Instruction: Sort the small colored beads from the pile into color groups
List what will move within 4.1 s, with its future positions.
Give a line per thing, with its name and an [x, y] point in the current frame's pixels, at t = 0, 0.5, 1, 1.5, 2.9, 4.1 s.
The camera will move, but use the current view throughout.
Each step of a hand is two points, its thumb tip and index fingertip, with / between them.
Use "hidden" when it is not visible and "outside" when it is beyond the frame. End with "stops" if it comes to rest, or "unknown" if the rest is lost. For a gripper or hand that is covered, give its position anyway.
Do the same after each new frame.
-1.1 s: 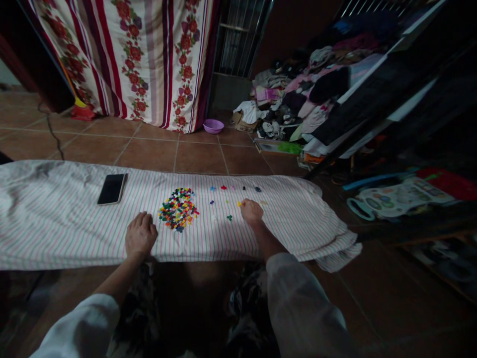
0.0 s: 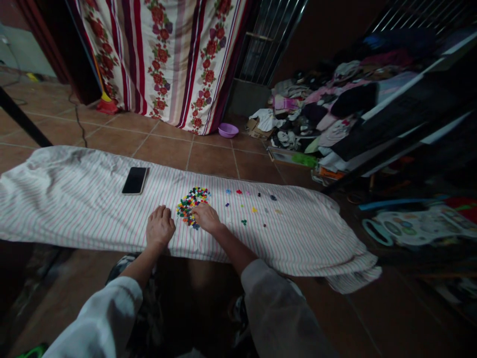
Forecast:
right hand: [195, 214]/[191, 215] [195, 213]/[192, 214] [196, 210]/[195, 211] [237, 204]/[233, 202] [243, 210]/[241, 207] [204, 221]/[200, 220]

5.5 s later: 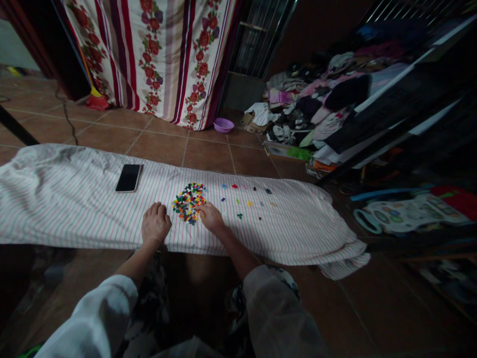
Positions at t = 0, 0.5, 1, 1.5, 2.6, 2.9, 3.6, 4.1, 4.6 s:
tan bead: hidden hidden hidden hidden hidden hidden [233, 207] [265, 208] [266, 205]
right hand: [201, 211]/[196, 209] [201, 209]/[197, 209] [200, 209]/[195, 209] [200, 210]/[196, 211] [198, 210]/[193, 206] [201, 211]/[196, 207] [235, 210]/[231, 206] [267, 213]/[262, 208] [267, 209]/[263, 208]

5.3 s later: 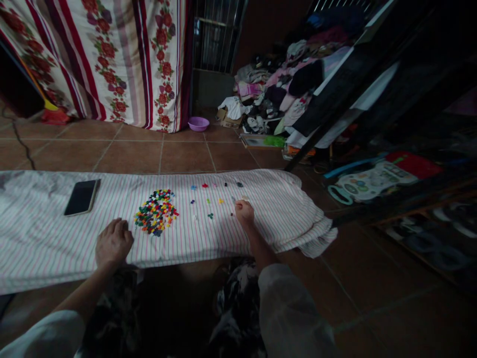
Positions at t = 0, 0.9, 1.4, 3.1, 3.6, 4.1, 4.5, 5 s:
left hand: [126, 229]/[126, 222] [132, 239]/[125, 226] [138, 259]/[131, 240] [135, 249]/[124, 229] unknown
right hand: [239, 206]/[235, 205] [219, 233]/[213, 230] [199, 250]/[193, 248] [178, 233]/[172, 232] [179, 212]/[172, 211] [172, 206]/[168, 207] stops

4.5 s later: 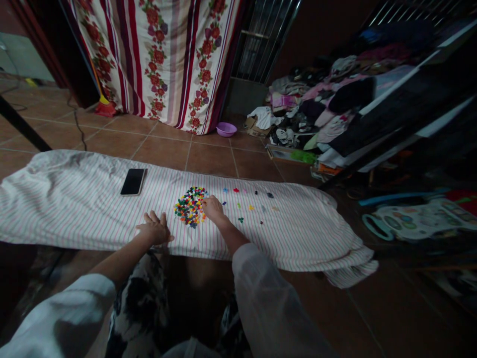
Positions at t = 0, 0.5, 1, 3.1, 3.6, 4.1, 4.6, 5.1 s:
right hand: [205, 203]/[201, 205] [205, 204]/[202, 203] [205, 203]/[202, 203] [247, 224]/[241, 219] [247, 224]/[241, 219] [245, 219]/[241, 216] [214, 208]/[208, 207] [202, 203]/[196, 199]

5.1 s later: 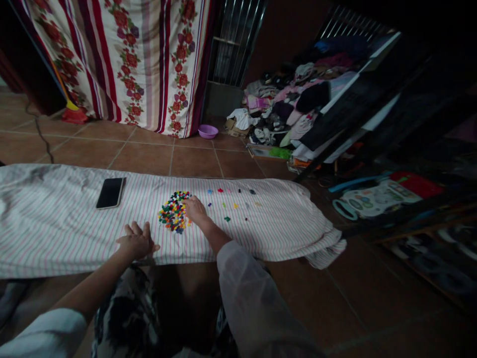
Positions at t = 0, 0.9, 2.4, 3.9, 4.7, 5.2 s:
right hand: [187, 206]/[182, 203] [183, 204]/[179, 205] [244, 195]/[238, 192] [235, 192]/[231, 189] [195, 205]/[188, 206] [193, 208]/[188, 200]

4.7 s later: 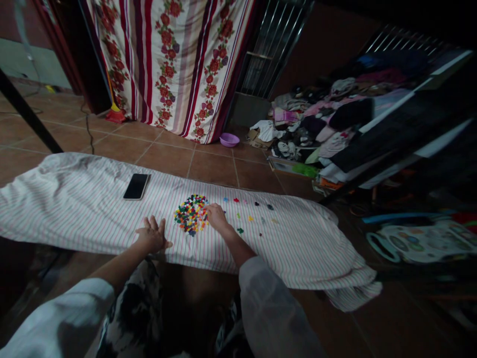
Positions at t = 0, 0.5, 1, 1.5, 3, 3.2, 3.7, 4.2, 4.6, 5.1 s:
right hand: [209, 211]/[203, 210] [207, 214]/[203, 205] [206, 209]/[201, 204] [205, 206]/[201, 206] [203, 211]/[199, 207] [204, 212]/[199, 206] [205, 213]/[200, 210] [204, 215]/[199, 211] stops

